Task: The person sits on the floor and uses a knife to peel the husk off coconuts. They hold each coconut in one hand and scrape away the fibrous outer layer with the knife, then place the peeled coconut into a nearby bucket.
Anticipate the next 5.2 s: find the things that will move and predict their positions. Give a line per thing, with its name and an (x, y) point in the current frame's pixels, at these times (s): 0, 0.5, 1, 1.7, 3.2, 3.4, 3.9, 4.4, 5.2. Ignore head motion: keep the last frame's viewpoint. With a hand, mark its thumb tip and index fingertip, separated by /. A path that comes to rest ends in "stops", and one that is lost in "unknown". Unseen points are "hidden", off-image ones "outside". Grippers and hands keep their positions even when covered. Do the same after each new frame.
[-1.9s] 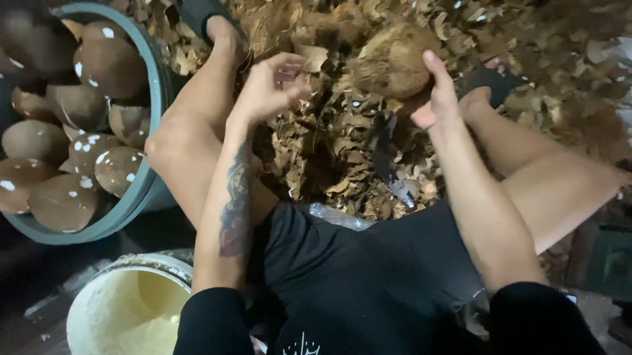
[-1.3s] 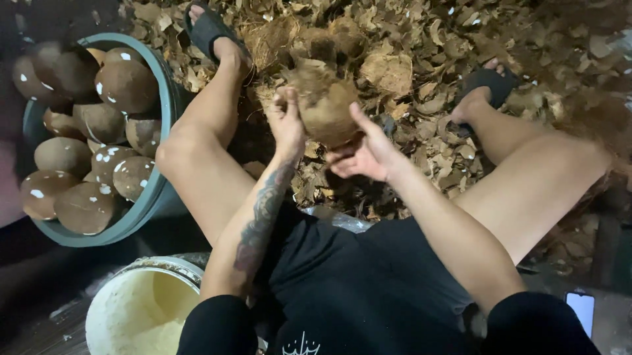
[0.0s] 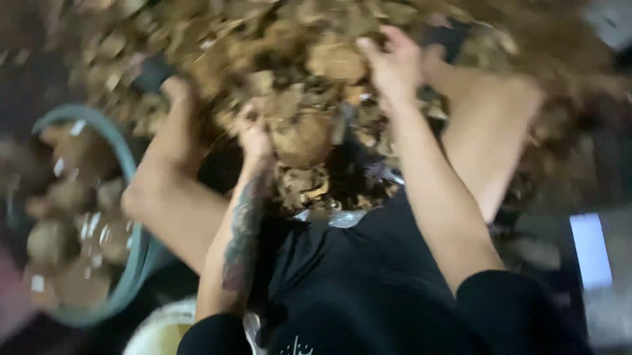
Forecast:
coconut: (301, 136) (366, 78) (366, 73) (371, 93) (312, 131) (325, 134) (359, 96) (355, 112) (260, 120)
tuft of coconut husk fibre: (284, 104) (359, 19) (362, 22) (362, 40) (346, 105) (342, 104) (388, 34) hidden hidden
left hand: (264, 102)/(264, 100) (357, 45)/(362, 40) (371, 40)/(373, 39) (381, 36)/(374, 35) (287, 159)/(307, 95) (342, 146)/(339, 96) (371, 98)/(352, 65) (347, 114)/(347, 74) (210, 111)/(239, 97)
right hand: (363, 38)/(377, 25) (563, 51)/(608, 38) unknown

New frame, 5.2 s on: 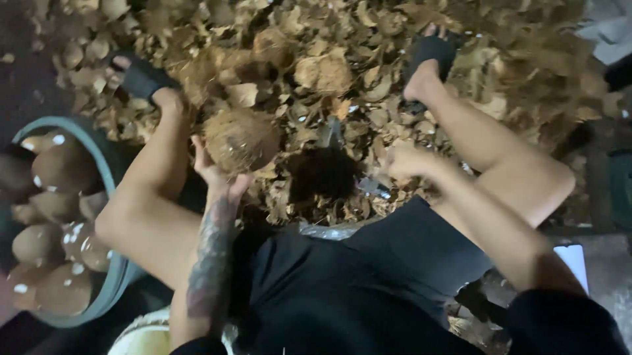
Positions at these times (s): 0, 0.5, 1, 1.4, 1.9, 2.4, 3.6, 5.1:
coconut: (240, 141) (259, 142) (266, 143) (271, 150) (277, 152) (273, 155) (274, 159) (270, 150)
curved knife with dark handle: (363, 180) (351, 147) (320, 183) (453, 267) (429, 231) (368, 152) (409, 168) (322, 214)
left hand: (187, 135)/(219, 118) (213, 138)/(243, 123) (232, 135)/(255, 137) (241, 137)/(264, 134) (250, 139)/(271, 135) (227, 137)/(263, 127) (248, 139)/(269, 133) (248, 143)/(263, 133)
right hand: (395, 154)/(400, 145) (353, 179)/(359, 174) (346, 217)/(354, 222) (329, 251)/(331, 252) (331, 242)/(333, 250) (341, 225)/(347, 237) (334, 220)/(341, 229) (325, 299)/(334, 300)

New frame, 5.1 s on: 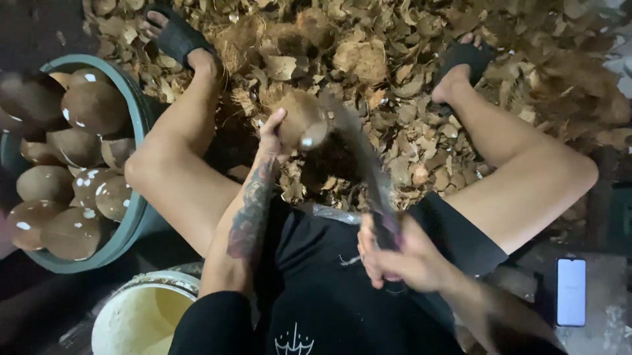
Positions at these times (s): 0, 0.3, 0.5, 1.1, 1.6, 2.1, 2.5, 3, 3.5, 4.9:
curved knife with dark handle: (370, 173) (342, 159) (367, 164) (360, 150) (365, 162) (348, 168) (515, 287) (483, 175) (405, 125) (403, 128)
left hand: (282, 109)/(295, 104) (277, 107)/(287, 102) (256, 104)/(283, 97) (269, 96)/(298, 98) (271, 95)/(300, 101) (265, 102)/(291, 101) (276, 100)/(298, 105) (278, 104)/(293, 107) (276, 102)/(293, 101) (279, 96)/(296, 96)
right hand: (363, 255)/(371, 258) (369, 182)/(375, 191) (357, 196)/(358, 199) (366, 196)/(371, 203) (364, 201)/(367, 204) (351, 201)/(357, 206) (370, 179)/(375, 191) (373, 208)/(378, 198) (375, 191)/(384, 199) (361, 199)/(364, 206)

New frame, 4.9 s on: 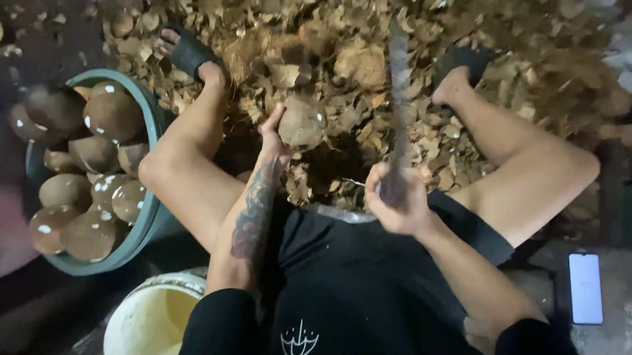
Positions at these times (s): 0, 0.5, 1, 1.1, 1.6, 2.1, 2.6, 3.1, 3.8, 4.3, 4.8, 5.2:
coconut: (301, 122) (297, 120) (289, 113) (293, 110) (301, 117) (301, 126) (299, 132) (297, 128) (299, 122) (297, 129) (304, 131) (303, 124)
curved knife with dark handle: (399, 123) (330, 153) (367, 123) (375, 128) (336, 142) (438, 239) (470, 194) (425, 122) (461, 258) (471, 176) (387, 126) (366, 172)
left hand: (280, 101)/(297, 102) (275, 98)/(299, 99) (259, 97)/(289, 92) (260, 96)/(292, 92) (287, 100)/(291, 107) (279, 102)/(291, 108) (280, 108)/(296, 111) (276, 97)/(297, 103) (279, 105)/(292, 106) (280, 106)/(294, 107) (277, 111)/(296, 111) (296, 113)/(286, 109)
right hand: (361, 195)/(365, 201) (356, 194)/(364, 198) (343, 168)/(343, 164) (350, 160)/(352, 149) (365, 185)/(369, 196) (352, 186)/(356, 186) (363, 184)/(368, 191) (380, 175)/(380, 164) (366, 178)/(368, 178) (366, 185)/(371, 190) (365, 183)/(370, 189) (348, 188)/(349, 188)

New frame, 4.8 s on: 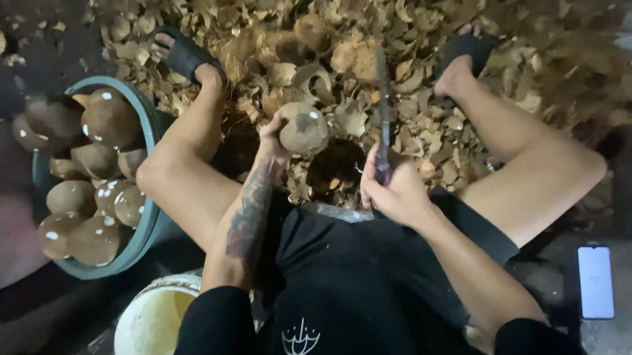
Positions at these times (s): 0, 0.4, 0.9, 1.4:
coconut: (302, 129) (301, 122) (293, 114) (292, 122)
curved knife with dark handle: (383, 123) (365, 171) (352, 131) (337, 142)
left hand: (274, 111)/(294, 109) (294, 112)/(284, 108) (267, 98)/(288, 102) (270, 102)/(284, 111)
right hand: (363, 182)/(367, 189) (346, 187)/(347, 188) (342, 177)/(354, 178) (343, 181)/(347, 180)

